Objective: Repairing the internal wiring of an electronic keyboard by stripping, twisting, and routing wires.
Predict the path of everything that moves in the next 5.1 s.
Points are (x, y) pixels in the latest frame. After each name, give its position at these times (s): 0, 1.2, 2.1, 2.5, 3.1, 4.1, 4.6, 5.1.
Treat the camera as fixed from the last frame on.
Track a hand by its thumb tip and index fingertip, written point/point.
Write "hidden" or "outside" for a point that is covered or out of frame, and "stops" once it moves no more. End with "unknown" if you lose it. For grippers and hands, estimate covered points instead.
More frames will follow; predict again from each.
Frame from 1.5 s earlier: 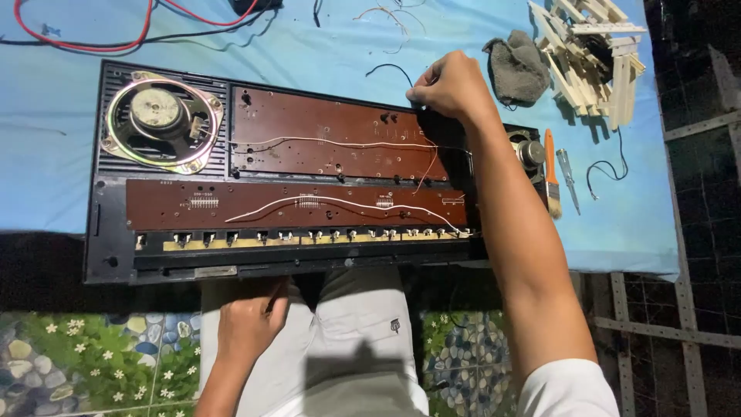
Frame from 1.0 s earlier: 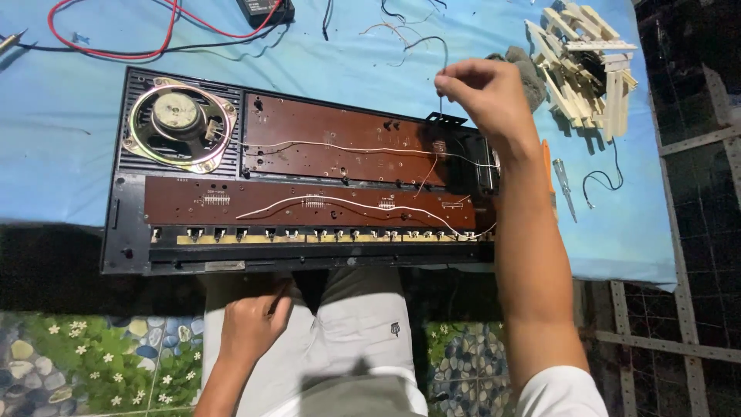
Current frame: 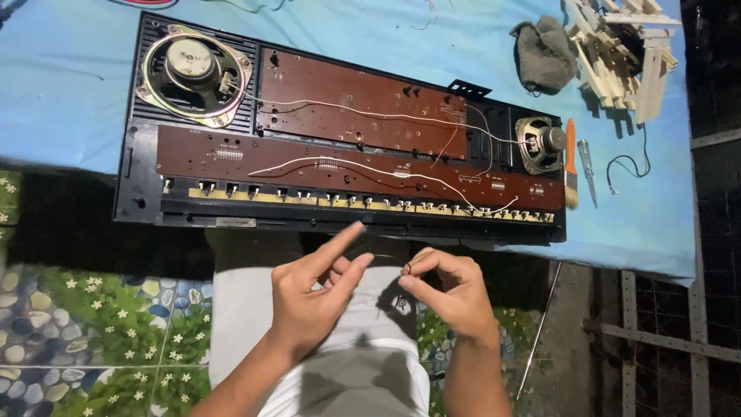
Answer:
short black wire: (415, 259) (468, 271) (471, 260) (505, 269) (482, 151) (472, 149) stops
left hand: (365, 263)/(356, 224) (405, 315)/(411, 305) (396, 318)/(413, 298) (395, 308)/(407, 296) (366, 216)/(358, 189) (376, 212)/(375, 212) stops
right hand: (406, 286)/(408, 279) (439, 305)/(439, 307) (435, 303)/(433, 296) (470, 278)/(470, 280) (450, 163)/(457, 171) (439, 166)/(444, 173) stops

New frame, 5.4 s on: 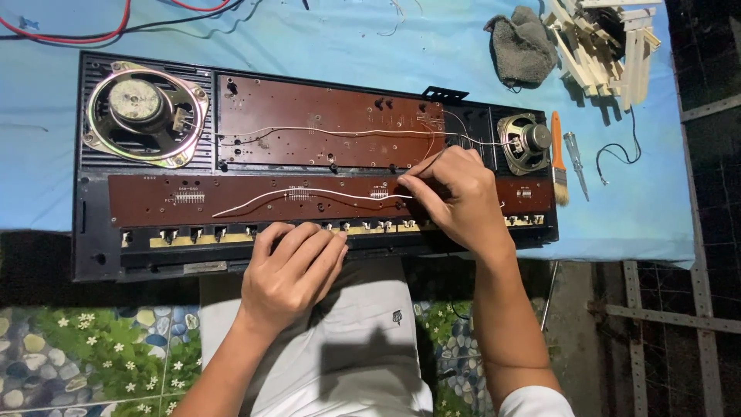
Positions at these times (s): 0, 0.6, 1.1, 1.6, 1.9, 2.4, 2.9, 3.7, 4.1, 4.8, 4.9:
short black wire: (443, 151) (442, 148) (443, 149) (450, 153) (451, 155) (450, 163) stops

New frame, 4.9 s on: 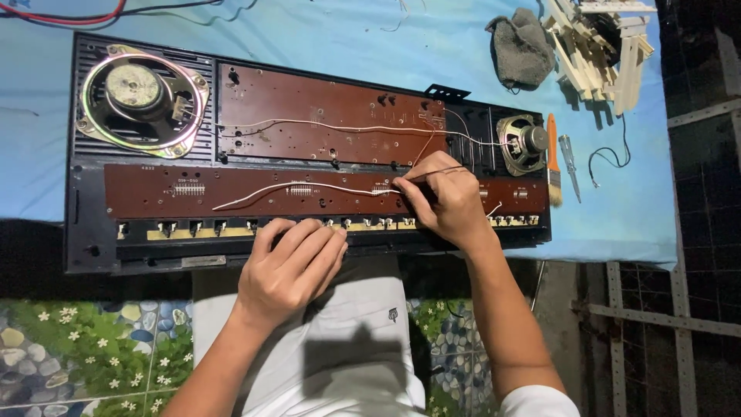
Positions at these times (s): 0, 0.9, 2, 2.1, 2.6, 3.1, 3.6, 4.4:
short black wire: (455, 167) (454, 168) (500, 197) (498, 216) (463, 257) (455, 268) (463, 277) (501, 204)
left hand: (342, 236)/(341, 236) (345, 240)/(340, 241) (384, 241)/(385, 222) (392, 248)/(390, 226) (400, 291)/(407, 278) (391, 294)/(396, 285) (389, 304)/(396, 294) (369, 244)/(370, 228)
right hand: (400, 177)/(417, 189) (396, 177)/(414, 189) (458, 201)/(442, 193) (447, 224)/(432, 218) (415, 279)/(419, 268) (411, 291)/(413, 284) (412, 301)/(415, 293) (451, 199)/(450, 200)

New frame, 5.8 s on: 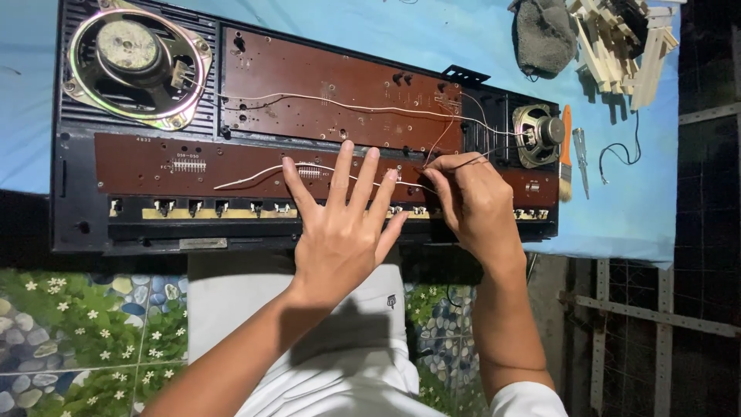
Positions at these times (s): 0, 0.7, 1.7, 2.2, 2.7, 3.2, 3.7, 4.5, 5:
short black wire: (480, 156) (470, 153) (438, 146) (435, 143) (504, 152) (538, 169) (536, 165) (577, 161) (615, 191)
left hand: (406, 215)/(394, 169) (402, 212)/(392, 172) (401, 211)/(388, 172) (401, 211)/(389, 172) (394, 207)/(399, 182) (398, 210)/(396, 172) (395, 211)/(399, 189) (400, 234)/(407, 228) (359, 266)/(370, 258)
right hand: (433, 174)/(437, 170) (424, 175)/(428, 163) (416, 167)/(418, 162) (417, 168)/(418, 164) (463, 168)/(463, 163) (488, 180)/(489, 176) (494, 178)/(495, 174) (523, 171)/(519, 172) (547, 196)/(550, 190)

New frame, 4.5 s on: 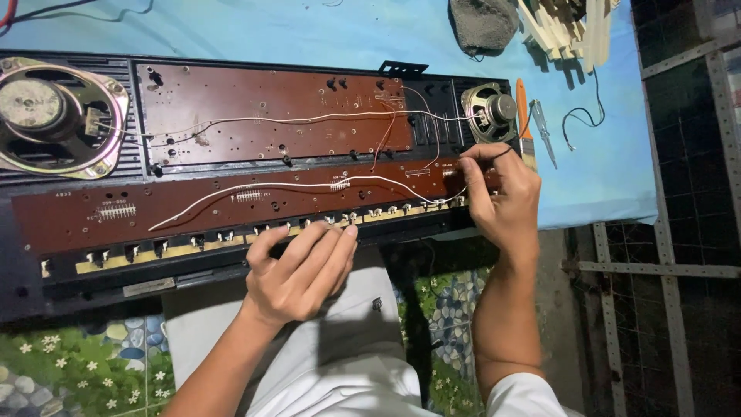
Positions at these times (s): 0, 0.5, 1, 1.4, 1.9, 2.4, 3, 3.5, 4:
short black wire: (520, 137) (562, 161) (433, 134) (401, 134) (413, 225) (390, 265) (392, 245) (389, 249) (398, 271)
left hand: (348, 244)/(354, 236) (314, 282)/(321, 273) (314, 233)/(296, 205) (322, 222)/(292, 176) (349, 258)/(339, 232) (358, 298)/(362, 280) (360, 298)/(361, 279) (352, 293)/(354, 286) (353, 306)/(351, 291)
right hand: (470, 156)/(467, 157) (499, 176)/(501, 170) (394, 157)/(391, 152) (370, 165)/(370, 159) (364, 264)/(364, 257) (367, 305)/(363, 291) (385, 259)/(385, 257) (399, 245)/(397, 241) (363, 294)/(357, 286)

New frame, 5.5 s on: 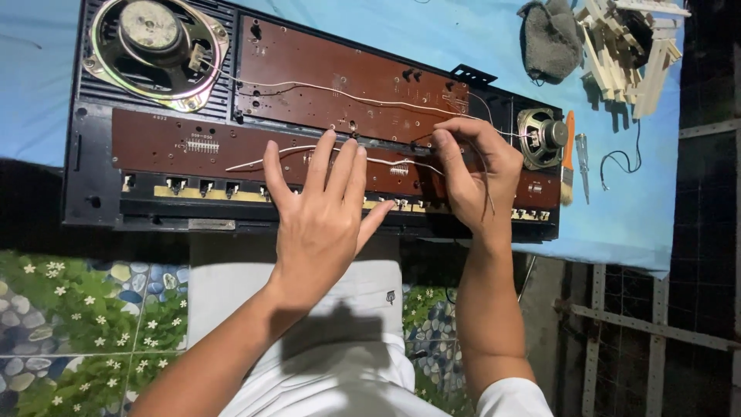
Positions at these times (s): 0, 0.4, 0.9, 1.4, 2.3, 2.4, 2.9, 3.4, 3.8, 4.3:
short black wire: (477, 153) (468, 176) (427, 199) (422, 201) (397, 191) (396, 191) (408, 200) (377, 182) (376, 182) (373, 178)
left hand: (389, 202)/(358, 152) (377, 194)/(362, 165) (371, 192)/(360, 167) stops
right hand: (436, 139)/(437, 129) (422, 161)/(422, 152) (404, 172)/(407, 160) (406, 166)/(408, 158) (392, 167)/(397, 160) (392, 167)/(397, 162) stops

